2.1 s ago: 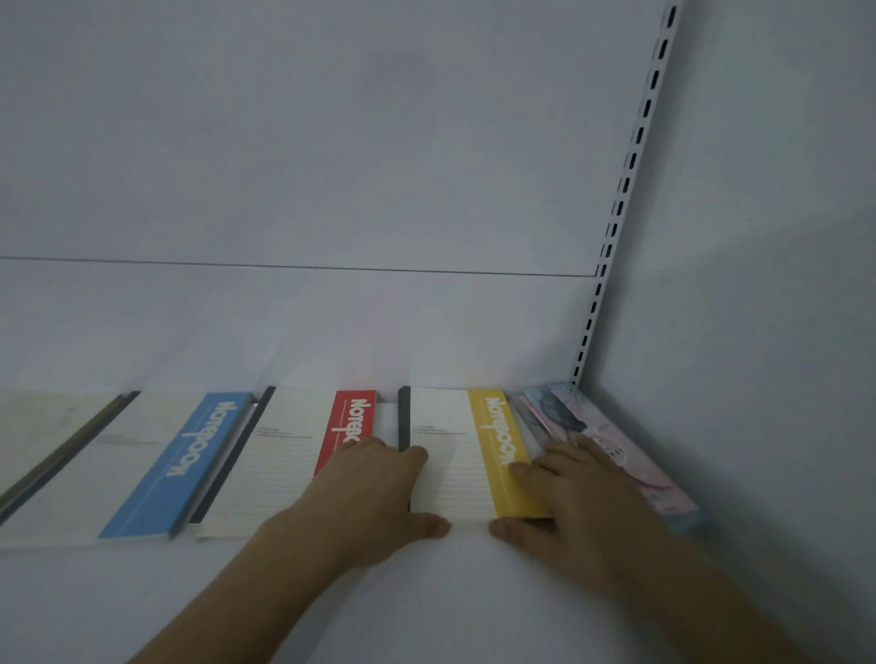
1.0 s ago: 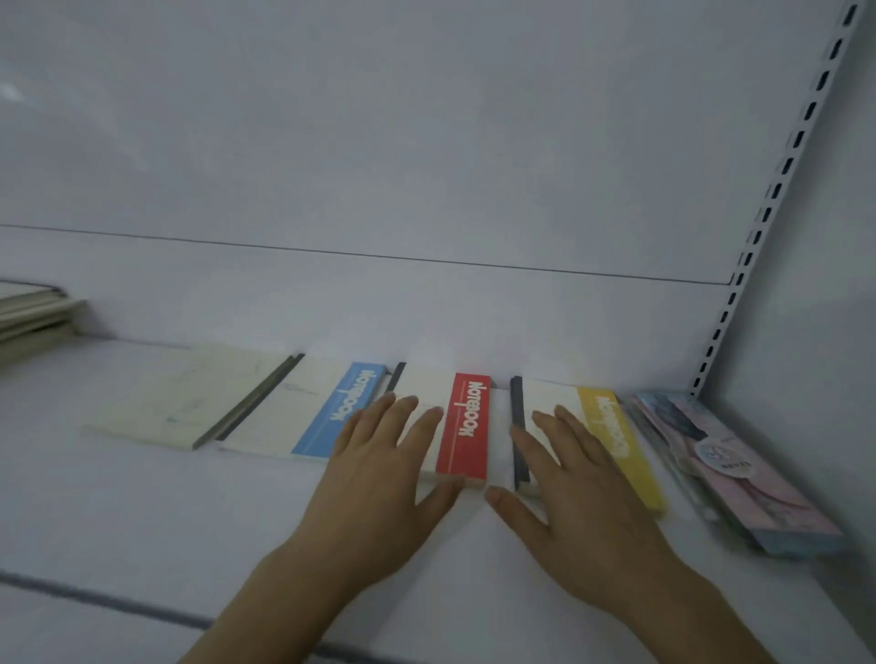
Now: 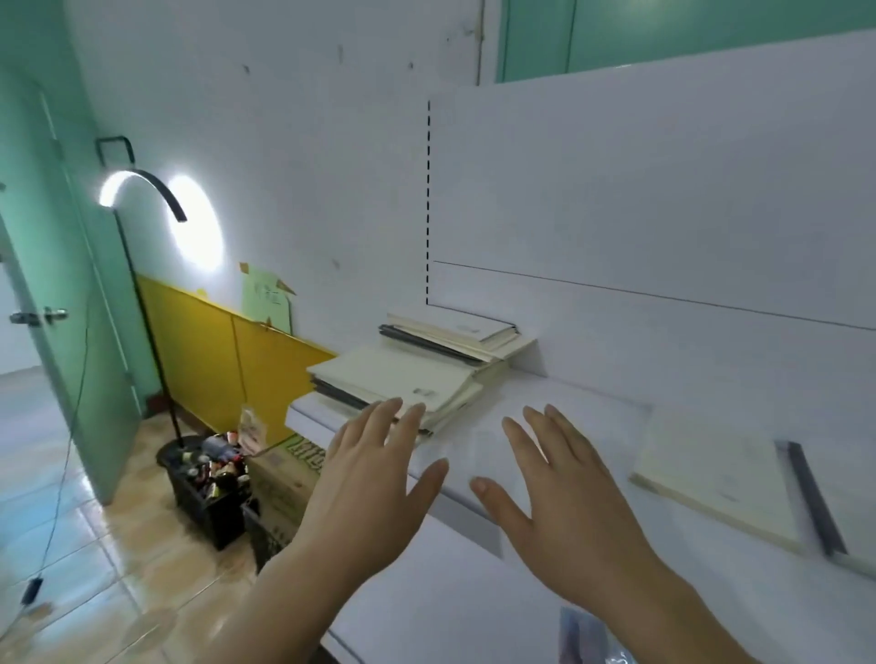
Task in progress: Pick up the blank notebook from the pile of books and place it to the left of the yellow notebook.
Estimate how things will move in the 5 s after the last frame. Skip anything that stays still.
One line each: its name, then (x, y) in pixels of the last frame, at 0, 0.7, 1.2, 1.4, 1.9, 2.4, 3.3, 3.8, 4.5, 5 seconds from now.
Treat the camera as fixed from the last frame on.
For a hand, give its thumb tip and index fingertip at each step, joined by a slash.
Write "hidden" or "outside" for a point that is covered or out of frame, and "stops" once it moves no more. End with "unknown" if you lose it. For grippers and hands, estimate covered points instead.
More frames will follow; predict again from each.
cream blank notebooks: (390, 372) (390, 371) (401, 308) (415, 294) (364, 297) (357, 286) (434, 338) (574, 393) (712, 444) (707, 455)
left hand: (446, 454)/(420, 391) (362, 385)/(370, 379) (357, 325)/(346, 281) (372, 316)/(391, 314) (325, 299)/(323, 287) (323, 295)/(331, 280) (386, 332)/(391, 323) (528, 412)/(525, 354) (681, 432)/(656, 403) (685, 500)/(663, 429)
right hand: (485, 472)/(507, 402) (372, 391)/(395, 383) (407, 323)/(408, 311) (417, 303)/(405, 293) (371, 391)/(408, 378) (420, 303)/(428, 312) (473, 376)/(453, 357) (612, 449)/(626, 403) (756, 474)/(782, 428) (727, 481)/(769, 472)

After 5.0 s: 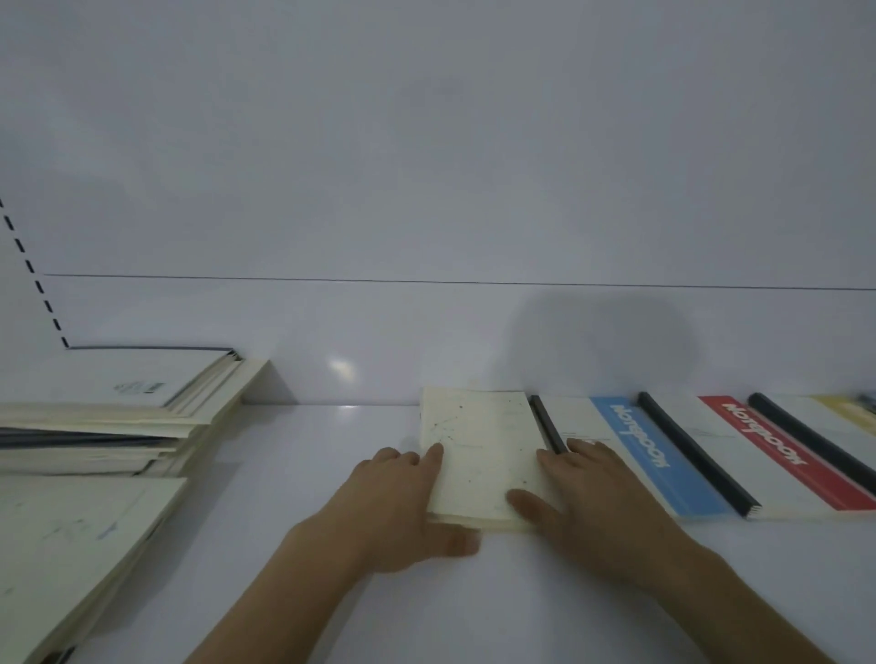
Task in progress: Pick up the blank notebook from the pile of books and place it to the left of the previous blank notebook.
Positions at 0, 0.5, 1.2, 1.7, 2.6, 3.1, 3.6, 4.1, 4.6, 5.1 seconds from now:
cream blank notebooks with star pattern: (68, 550) (68, 550) (68, 550) (92, 530) (33, 451) outside outside (107, 478) (429, 445) (491, 442)
left hand: (478, 530)/(438, 439) (468, 518)/(440, 434) (299, 489)/(290, 429) outside outside outside outside outside (323, 460)/(285, 376) (440, 424)/(428, 382)
right hand: (509, 490)/(533, 448) (512, 519)/(530, 444) (345, 557)/(369, 465) outside/(3, 566) outside outside outside outside (419, 620)/(483, 473) (526, 507)/(538, 428)

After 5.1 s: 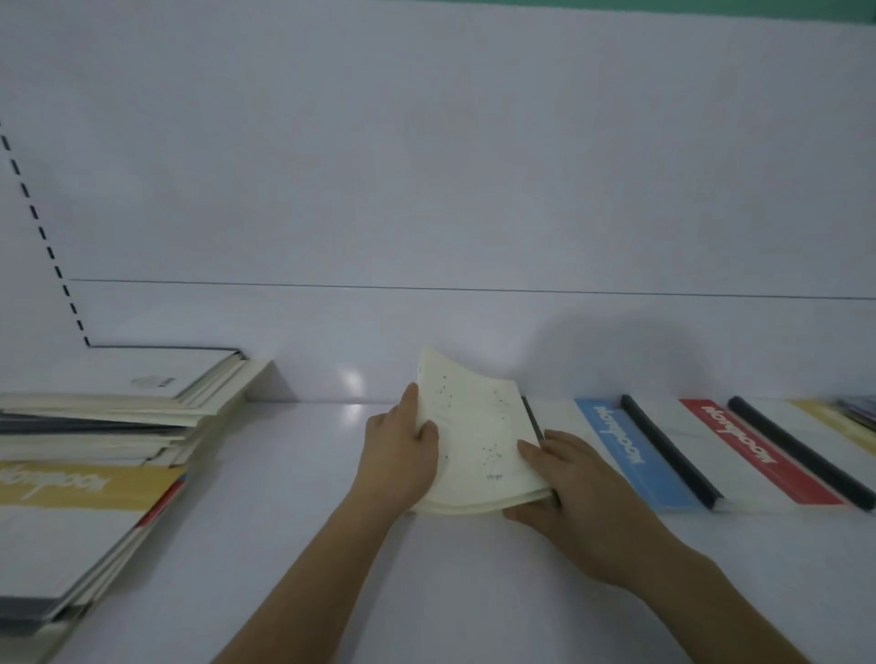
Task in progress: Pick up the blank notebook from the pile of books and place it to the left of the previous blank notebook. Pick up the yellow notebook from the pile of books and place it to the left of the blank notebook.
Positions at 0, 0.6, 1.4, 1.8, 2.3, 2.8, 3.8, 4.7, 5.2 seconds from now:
yellow-striped notebooks: (68, 527) (68, 527) (68, 527) (68, 527) (108, 513) (122, 447) outside (129, 489) (476, 615)
left hand: (426, 418)/(416, 381) (464, 519)/(432, 433) (447, 506)/(424, 421) (346, 467)/(334, 410) outside/(7, 497) outside outside outside outside/(313, 531)
right hand: (500, 493)/(516, 423) (495, 500)/(516, 455) (494, 502)/(511, 433) (388, 522)/(406, 464) outside/(63, 503) outside/(32, 556) outside/(8, 550) outside outside

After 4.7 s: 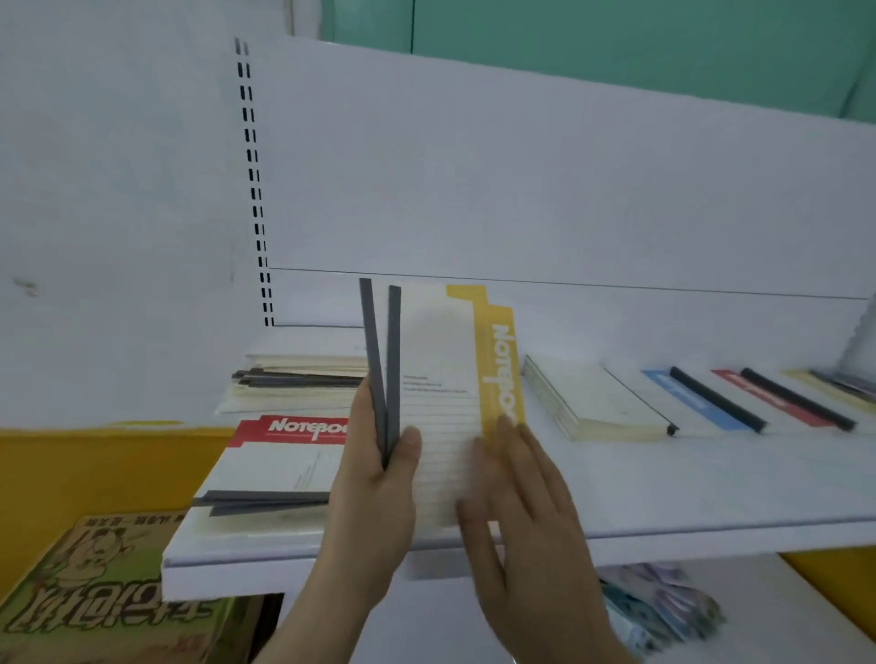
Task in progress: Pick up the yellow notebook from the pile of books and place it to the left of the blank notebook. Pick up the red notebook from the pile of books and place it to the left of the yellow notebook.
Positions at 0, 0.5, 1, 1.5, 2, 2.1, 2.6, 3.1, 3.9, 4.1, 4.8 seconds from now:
yellow-striped notebooks: (445, 408) (734, 447) outside outside (851, 391) (846, 398) (856, 394) outside stops
red-striped notebooks: (281, 459) (281, 459) (281, 459) (281, 459) (281, 459) (281, 459) (281, 459) (281, 459) (281, 459) (281, 459) (314, 451)
left hand: (409, 425)/(394, 365) (696, 459)/(679, 389) outside outside outside/(825, 395) outside/(820, 407) (875, 425)/(830, 412) outside/(828, 367) (741, 528)/(676, 476) (637, 581)/(560, 522) (363, 475)/(313, 444)
right hand: (462, 499)/(477, 431) (803, 576)/outside outside outside outside outside outside/(863, 402) outside/(861, 394) (840, 544)/(715, 460) (717, 586)/(616, 490) (373, 483)/(359, 469)

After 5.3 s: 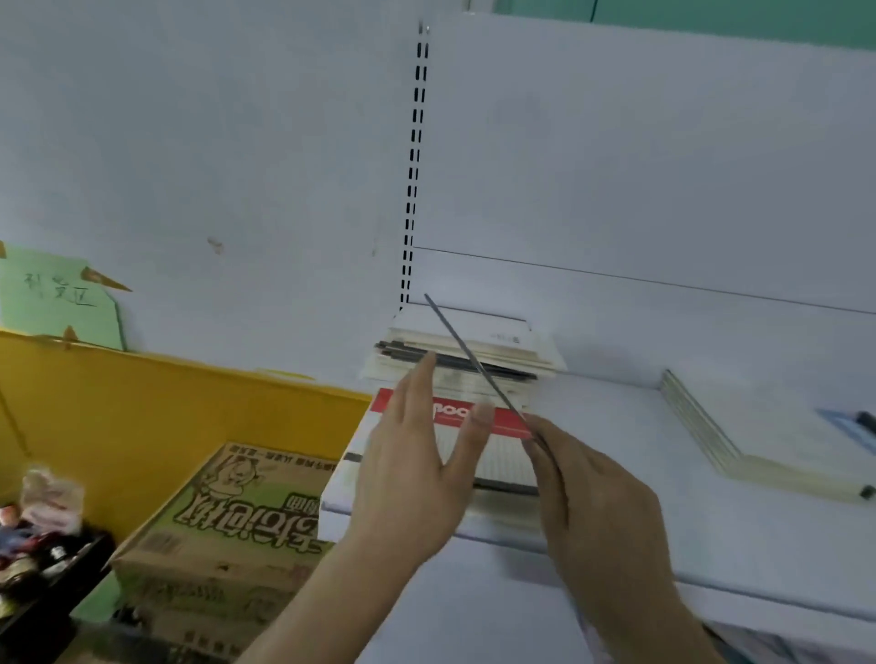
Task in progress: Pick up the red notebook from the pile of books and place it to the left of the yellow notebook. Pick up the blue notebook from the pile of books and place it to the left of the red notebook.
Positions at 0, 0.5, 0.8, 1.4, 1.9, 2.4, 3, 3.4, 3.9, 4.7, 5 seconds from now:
red-striped notebooks: (476, 370) (444, 394) (424, 400) (469, 381) (508, 388) (683, 459) outside outside outside outside outside
left hand: (493, 402)/(444, 350) (399, 392)/(408, 365) (379, 402)/(358, 338) (422, 380)/(403, 313) (467, 400)/(430, 320) (626, 463)/(606, 378) outside outside outside outside outside
right hand: (538, 446)/(535, 424) (507, 485)/(517, 420) (511, 480)/(502, 470) (497, 438)/(501, 413) (543, 469)/(574, 401) (732, 612)/(797, 496) outside outside outside outside outside

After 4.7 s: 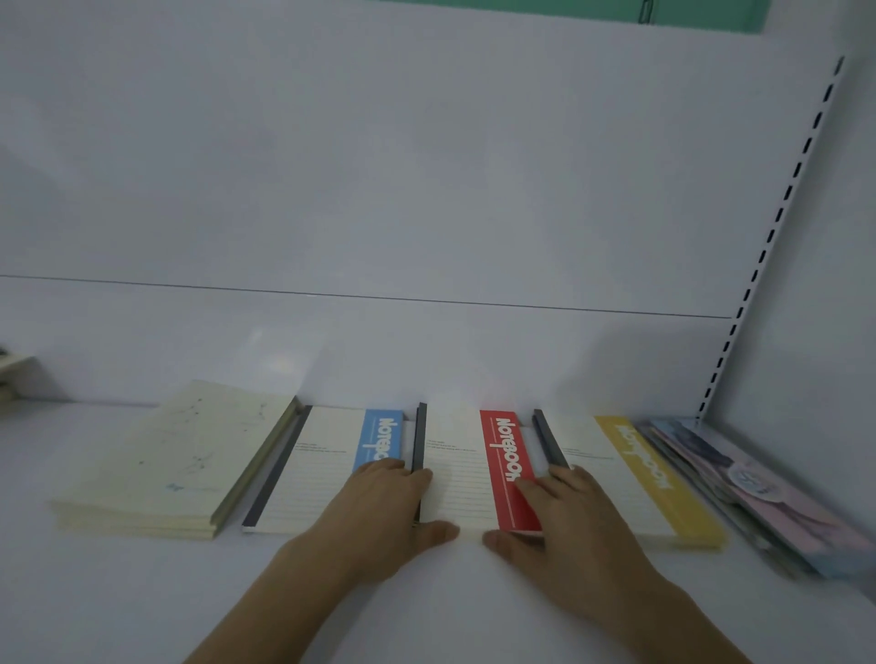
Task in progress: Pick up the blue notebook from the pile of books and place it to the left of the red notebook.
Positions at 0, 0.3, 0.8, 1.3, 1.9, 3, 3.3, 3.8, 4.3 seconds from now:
blue-striped notebooks: outside outside outside outside outside outside outside outside (65, 473)
left hand: (457, 523)/(427, 485) (459, 520)/(431, 463) (300, 530)/(292, 496) outside outside outside outside outside outside
right hand: (482, 531)/(510, 469) (488, 527)/(514, 460) (336, 561)/(365, 481) outside outside outside outside outside outside

